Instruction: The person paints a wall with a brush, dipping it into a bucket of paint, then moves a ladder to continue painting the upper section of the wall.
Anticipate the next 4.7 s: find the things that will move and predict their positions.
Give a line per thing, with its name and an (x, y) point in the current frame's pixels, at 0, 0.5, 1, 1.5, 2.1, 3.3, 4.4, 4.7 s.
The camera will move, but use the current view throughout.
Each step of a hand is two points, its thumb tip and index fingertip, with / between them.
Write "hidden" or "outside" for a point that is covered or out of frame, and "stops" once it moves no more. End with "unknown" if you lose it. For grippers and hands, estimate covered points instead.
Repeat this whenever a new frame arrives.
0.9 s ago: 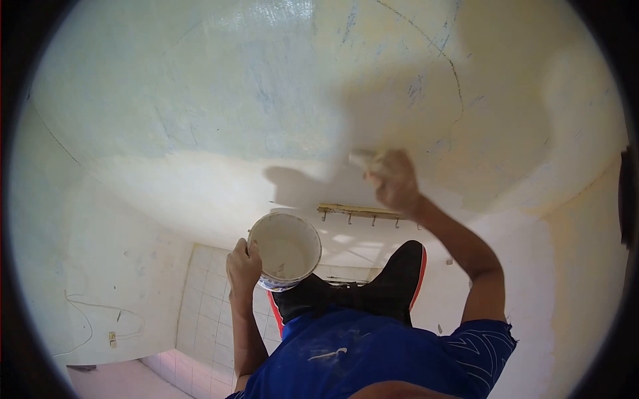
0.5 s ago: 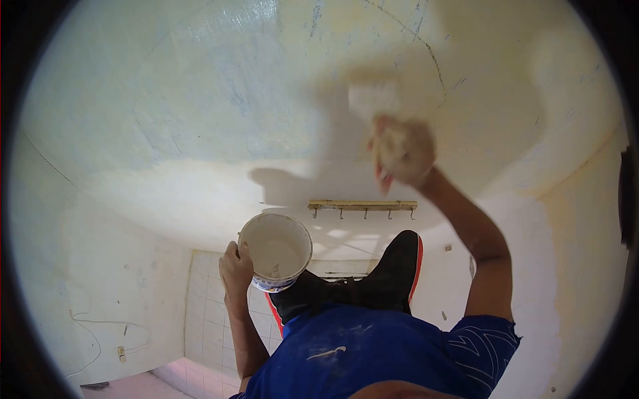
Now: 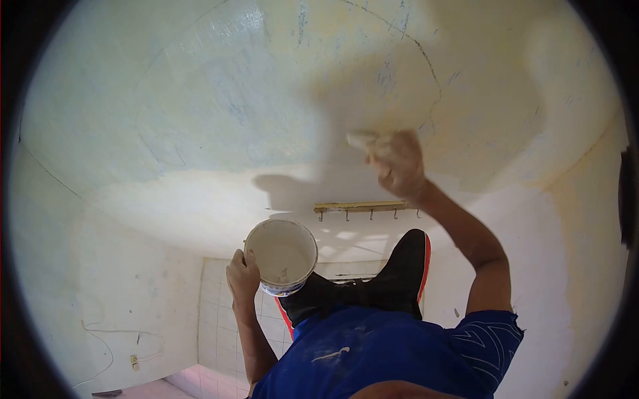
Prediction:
small white paint bucket: (282, 256) (281, 257) (281, 257) (281, 256) (286, 274) (286, 273) (287, 267) (290, 265)
wide paintbrush with red-tipped handle: (371, 147) (369, 166) outside (341, 178) (288, 272) (282, 273) (294, 247) (321, 228)
left hand: (249, 251)/(247, 266) (249, 251)/(247, 266) (249, 251)/(247, 265) (249, 252)/(247, 265) (259, 267)/(257, 277) (261, 265)/(257, 280) (257, 263)/(255, 275) (261, 258)/(258, 270)
right hand: (377, 156)/(372, 154) (367, 181)/(367, 183) outside (340, 183)/(339, 179) (290, 267)/(289, 262) (282, 275)/(273, 267) (295, 250)/(301, 247) (339, 216)/(336, 215)

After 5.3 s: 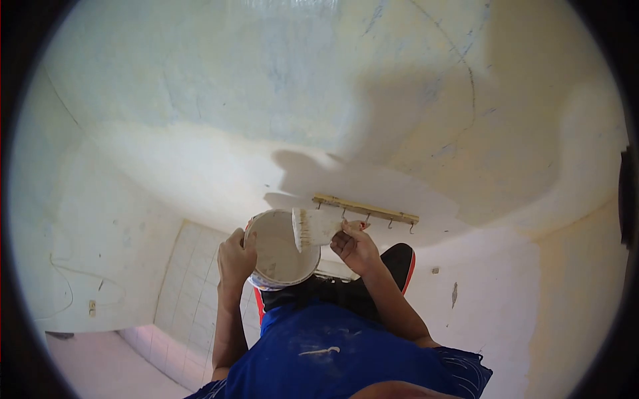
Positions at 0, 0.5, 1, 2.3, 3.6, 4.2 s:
wide paintbrush with red-tipped handle: (326, 226) (331, 228) (470, 75) hidden hidden hidden
right hand: (346, 222)/(343, 225) (351, 228)/(349, 230) (497, 88)/(496, 83) unknown

